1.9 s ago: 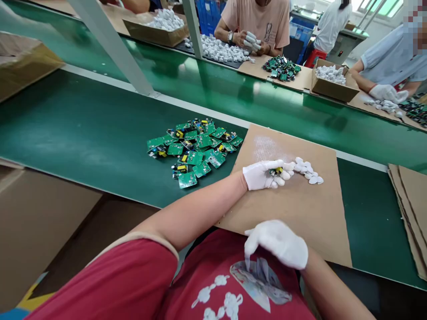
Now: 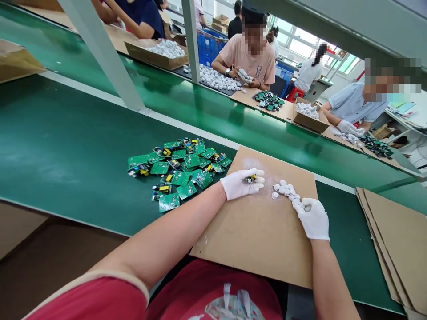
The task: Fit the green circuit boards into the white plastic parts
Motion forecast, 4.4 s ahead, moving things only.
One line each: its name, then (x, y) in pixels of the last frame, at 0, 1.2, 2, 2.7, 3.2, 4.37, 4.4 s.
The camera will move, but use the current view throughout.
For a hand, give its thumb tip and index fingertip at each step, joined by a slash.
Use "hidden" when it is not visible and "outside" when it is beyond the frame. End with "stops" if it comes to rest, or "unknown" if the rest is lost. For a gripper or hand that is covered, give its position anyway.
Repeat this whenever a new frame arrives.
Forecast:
green circuit board: (250, 179) (253, 179) (242, 173) stops
left hand: (256, 170)/(263, 173) (257, 170)/(263, 172) (249, 163)/(253, 167) stops
right hand: (296, 202)/(300, 203) (325, 200)/(316, 199) (208, 239)/(201, 236) (202, 247)/(203, 251) (198, 244)/(199, 247) (211, 241)/(208, 245) (212, 239)/(208, 243)

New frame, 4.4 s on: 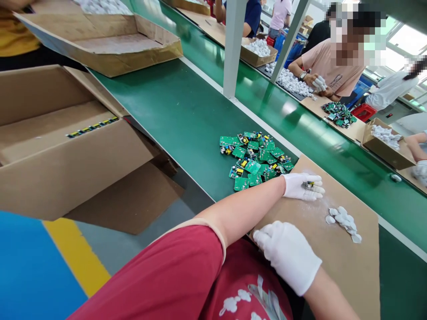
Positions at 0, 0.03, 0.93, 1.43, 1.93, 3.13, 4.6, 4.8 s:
green circuit board: (308, 185) (308, 185) (309, 185) (310, 185) (317, 192) (339, 210) (356, 222) (349, 225)
white plastic part: hidden hidden hidden hidden hidden (365, 232) (363, 234) (355, 233)
left hand: (322, 178)/(321, 184) (322, 178)/(321, 184) (319, 179)/(324, 185) (318, 178)/(323, 184) (338, 193)/(333, 184) (357, 220)/(350, 218) (366, 234)/(366, 225) (369, 240)/(365, 232)
right hand: (270, 234)/(265, 236) (271, 233)/(266, 235) (296, 260)/(288, 260) (274, 237)/(272, 240) (390, 236)/(382, 236) (364, 235)/(361, 231) (373, 238)/(363, 240) (364, 233)/(358, 229)

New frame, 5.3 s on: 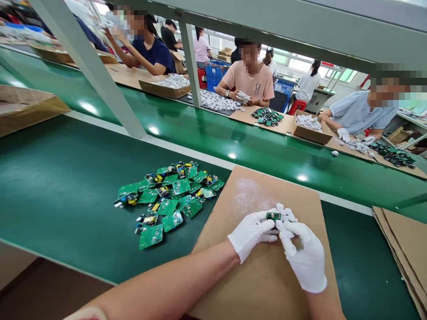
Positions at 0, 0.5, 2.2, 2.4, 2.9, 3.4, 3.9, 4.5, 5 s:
green circuit board: (274, 217) (272, 222) (281, 228) (282, 227) (285, 236) (283, 236) (284, 227) (282, 227) (277, 217)
white plastic part: (279, 225) (277, 230) (284, 235) (285, 235) (289, 232) (288, 234) (286, 233) (284, 233) (283, 222)
left hand: (279, 223)/(285, 215) (282, 229)/(288, 220) (289, 234)/(289, 230) (291, 235)/(293, 230) (284, 229)/(291, 227) (286, 233)/(293, 229) (288, 232)/(293, 230) (291, 237)/(292, 236) (275, 211)/(272, 207)

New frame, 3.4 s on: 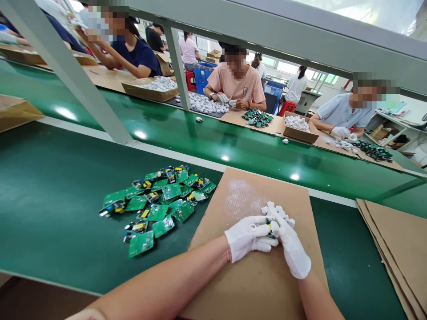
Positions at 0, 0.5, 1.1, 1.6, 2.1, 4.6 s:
green circuit board: (270, 229) (271, 221) (271, 222) (278, 220) hidden (187, 149)
white plastic part: (274, 228) (273, 227) (272, 227) (284, 225) hidden (186, 146)
green circuit board: (201, 183) (201, 183) (201, 183) (201, 183) (201, 183) (261, 217)
white plastic part: hidden hidden hidden (288, 221) (300, 218) hidden
left hand: (275, 228)/(282, 224) (276, 227)/(283, 225) (279, 231)/(281, 231) (265, 208)/(262, 205) (256, 164)/(251, 158) (268, 222)/(274, 209)
right hand: (272, 225)/(267, 209) (271, 222)/(263, 212) (271, 222)/(263, 212) (290, 223)/(286, 213) (307, 209)/(297, 219) unknown

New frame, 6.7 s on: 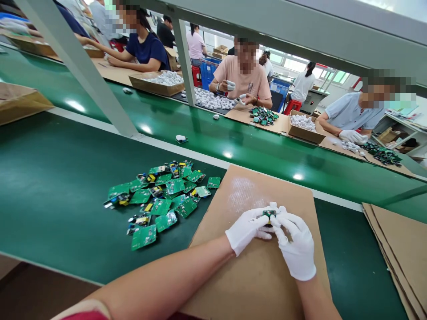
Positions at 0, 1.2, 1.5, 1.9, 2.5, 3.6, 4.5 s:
green circuit board: (270, 214) (273, 219) (273, 219) (273, 227) (273, 228) (274, 218) (274, 219)
left hand: (275, 218)/(280, 212) (280, 223)/(284, 229) (284, 226)/(285, 225) (276, 220)/(281, 220) (278, 223)/(282, 224) (284, 225)/(288, 229) (282, 224)/(282, 230)

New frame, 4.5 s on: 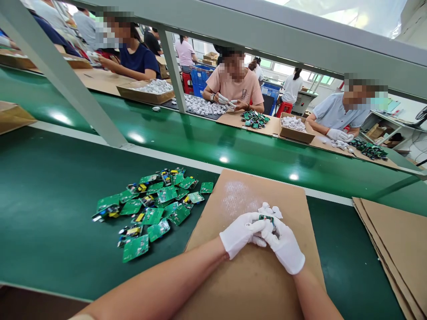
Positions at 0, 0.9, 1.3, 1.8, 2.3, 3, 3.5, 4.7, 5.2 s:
green circuit board: (266, 219) (267, 220) (267, 220) (266, 219) (266, 219) (265, 202) hidden (219, 163) (219, 163)
white plastic part: (268, 226) (267, 226) (266, 226) (266, 226) (267, 226) (269, 208) hidden (217, 160) (217, 160)
green circuit board: (207, 188) (207, 188) (207, 188) (207, 188) (207, 188) (207, 188) hidden (271, 236) (267, 232)
white plastic part: hidden hidden hidden hidden hidden (277, 215) (299, 212) (299, 216) (296, 211)
left hand: (272, 223)/(273, 229) (268, 218)/(270, 225) (267, 216)/(269, 225) (268, 217)/(269, 225) (274, 222)/(274, 225) (267, 199)/(266, 201) (255, 165)/(251, 159) (268, 221)/(279, 227) (268, 223)/(276, 226)
right hand: (261, 230)/(259, 216) (270, 220)/(260, 214) (267, 221)/(260, 217) (266, 223)/(259, 218) (267, 222)/(260, 215) (279, 220)/(273, 204) (287, 210)/(289, 209) (304, 211)/(296, 215) (285, 247)/(288, 228)

